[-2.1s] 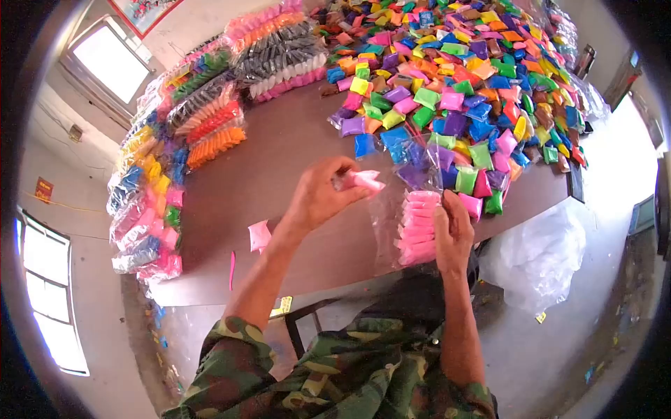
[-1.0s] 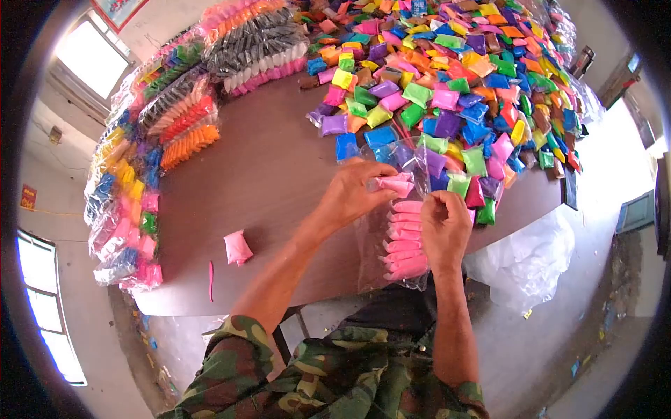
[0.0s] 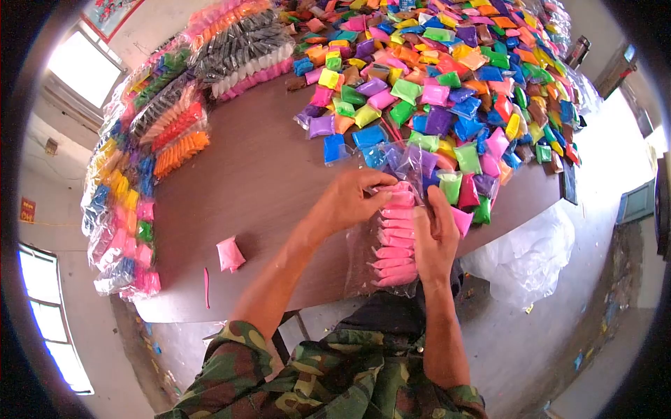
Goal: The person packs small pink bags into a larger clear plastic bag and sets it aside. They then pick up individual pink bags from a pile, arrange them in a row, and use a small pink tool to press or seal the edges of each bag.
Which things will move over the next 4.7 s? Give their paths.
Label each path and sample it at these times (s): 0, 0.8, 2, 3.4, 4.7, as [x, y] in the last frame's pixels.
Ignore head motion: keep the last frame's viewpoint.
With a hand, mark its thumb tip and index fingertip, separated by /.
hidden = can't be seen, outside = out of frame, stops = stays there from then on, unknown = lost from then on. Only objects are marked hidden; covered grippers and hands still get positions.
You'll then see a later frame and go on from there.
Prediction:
small pink packet: [230, 255] [230, 255] [230, 255] [260, 233] [254, 264]
clear plastic bag of pink packets: [393, 233] [385, 246] [391, 234] stops
left hand: [390, 195]/[394, 183] [402, 206]/[405, 194] [354, 203]/[349, 180] [262, 230]/[250, 217] [259, 266]/[254, 252]
right hand: [417, 209]/[430, 190] [406, 210]/[406, 197] [426, 221]/[425, 200] [427, 223]/[424, 208] [426, 223]/[427, 207]

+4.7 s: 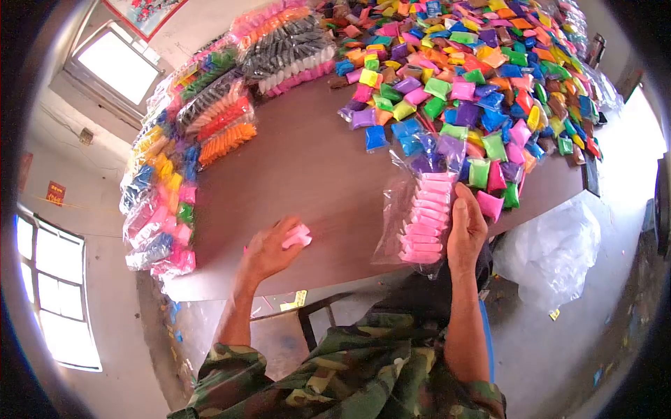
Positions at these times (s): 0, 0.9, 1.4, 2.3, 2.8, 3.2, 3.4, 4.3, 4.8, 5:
small pink packet: [297, 237] [437, 156] [441, 157] [452, 167] [452, 166] [449, 165] [449, 165] hidden hidden hidden
clear plastic bag of pink packets: [425, 215] [426, 209] [429, 206] [426, 213] [423, 213] [430, 211] [428, 213] [428, 213] [351, 213] [355, 214]
left hand: [301, 239]/[297, 226] [440, 166]/[436, 147] [437, 163]/[437, 150] [444, 166]/[451, 158] [440, 170]/[447, 157] [394, 192]/[388, 171] [379, 245]/[370, 224] [292, 222]/[278, 201] [321, 246]/[308, 204] [325, 251]/[312, 211]
right hand: [457, 202]/[458, 189] [450, 191]/[461, 172] [456, 196]/[465, 177] [450, 182]/[464, 167] [444, 176]/[446, 164] [460, 199]/[461, 184] [462, 213]/[464, 202] [428, 213]/[429, 187] [418, 204]/[418, 191] [422, 201]/[420, 192]

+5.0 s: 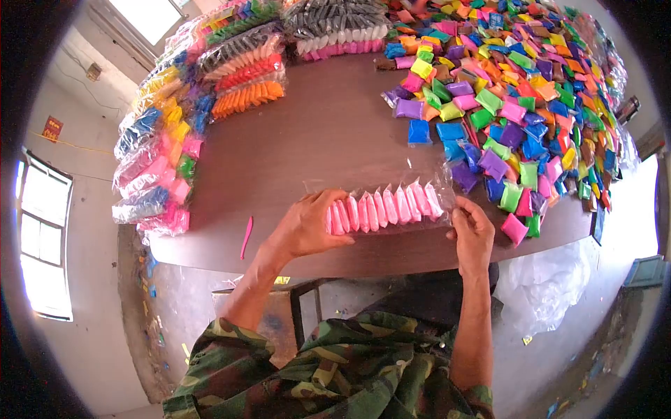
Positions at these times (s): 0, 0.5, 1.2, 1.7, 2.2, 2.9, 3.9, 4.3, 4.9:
left hand: [347, 241]/[342, 195] [353, 251]/[345, 187] [376, 251]/[377, 191] [423, 242]/[436, 193] [432, 241]/[443, 189] [341, 251]/[337, 206] [327, 231]/[326, 215] [356, 247]/[354, 200] [368, 250]/[368, 198]

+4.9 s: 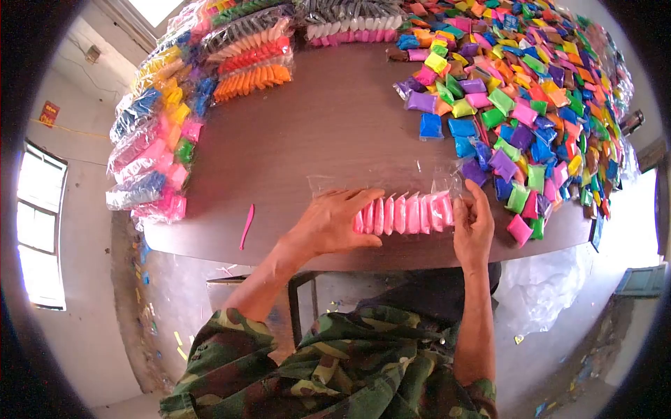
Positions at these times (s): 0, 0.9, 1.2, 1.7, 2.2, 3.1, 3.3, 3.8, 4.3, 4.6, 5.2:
left hand: [377, 245]/[379, 191] [394, 241]/[405, 186] [397, 243]/[417, 198] [416, 237]/[430, 195] [413, 231]/[428, 202] [378, 230]/[372, 201] [378, 224]/[372, 202] [391, 230]/[393, 206] [391, 216]/[391, 211] [388, 215]/[389, 208] [386, 210]/[388, 202]
right hand: [458, 201]/[464, 185] [447, 213]/[445, 192] [444, 215]/[442, 200] [443, 209]/[448, 203] [431, 223]/[442, 199] [435, 209]/[441, 207] [436, 207]/[443, 207] [436, 208]/[443, 207] [442, 207]/[447, 196] [440, 216]/[446, 200] [381, 251]/[387, 223]

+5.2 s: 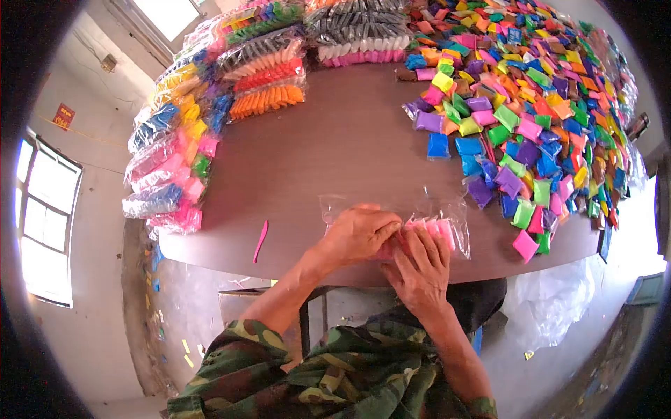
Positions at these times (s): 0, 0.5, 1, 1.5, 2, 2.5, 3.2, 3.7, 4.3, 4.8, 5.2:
left hand: [393, 227]/[395, 220] [389, 219]/[392, 205] [376, 204]/[374, 189] [374, 222]/[378, 213] [365, 242]/[384, 227] [358, 241]/[367, 229] [361, 264]/[364, 237] [353, 262]/[365, 240] [355, 259]/[370, 237] [352, 259]/[375, 240] [359, 256]/[372, 231]
right hand: [389, 267]/[394, 240] [379, 268]/[384, 240] [379, 264]/[386, 240] [380, 269]/[387, 240] [380, 269]/[387, 242] [381, 267]/[388, 240] [380, 269]/[385, 238] [385, 267]/[391, 239] [397, 257]/[408, 236] [455, 210]/[457, 183] [458, 214]/[457, 207]

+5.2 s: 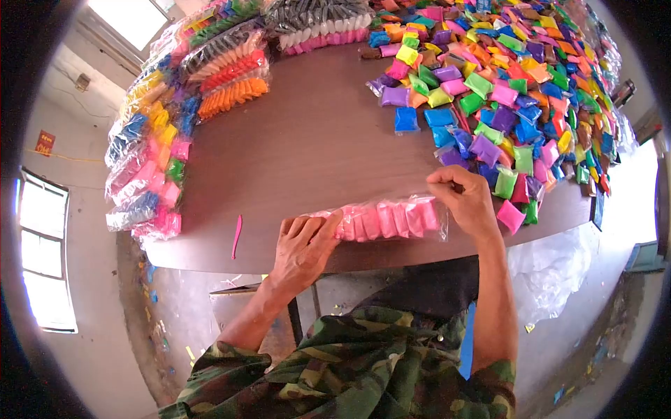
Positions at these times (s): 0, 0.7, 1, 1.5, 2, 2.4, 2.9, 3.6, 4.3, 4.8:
clear plastic bag of pink packets: [372, 221] [378, 223] [378, 224] [376, 226] [373, 232] [369, 236] [365, 233] [373, 233] [360, 232] [357, 231]
left hand: [332, 241]/[340, 215] [332, 238]/[348, 220] [329, 240]/[347, 222] [332, 240]/[347, 224] [327, 242]/[342, 221] [325, 246]/[344, 225] [330, 245]/[345, 226] [332, 244]/[343, 227] [318, 250]/[316, 229] [316, 247]/[313, 229]
right hand: [431, 188]/[430, 181] [440, 215]/[436, 208] [441, 222]/[436, 212] [437, 221]/[434, 217] [433, 230]/[433, 214] [422, 233]/[428, 226] [412, 226]/[418, 227] [431, 227]/[427, 232] [427, 227]/[424, 227] [428, 229]/[432, 230]

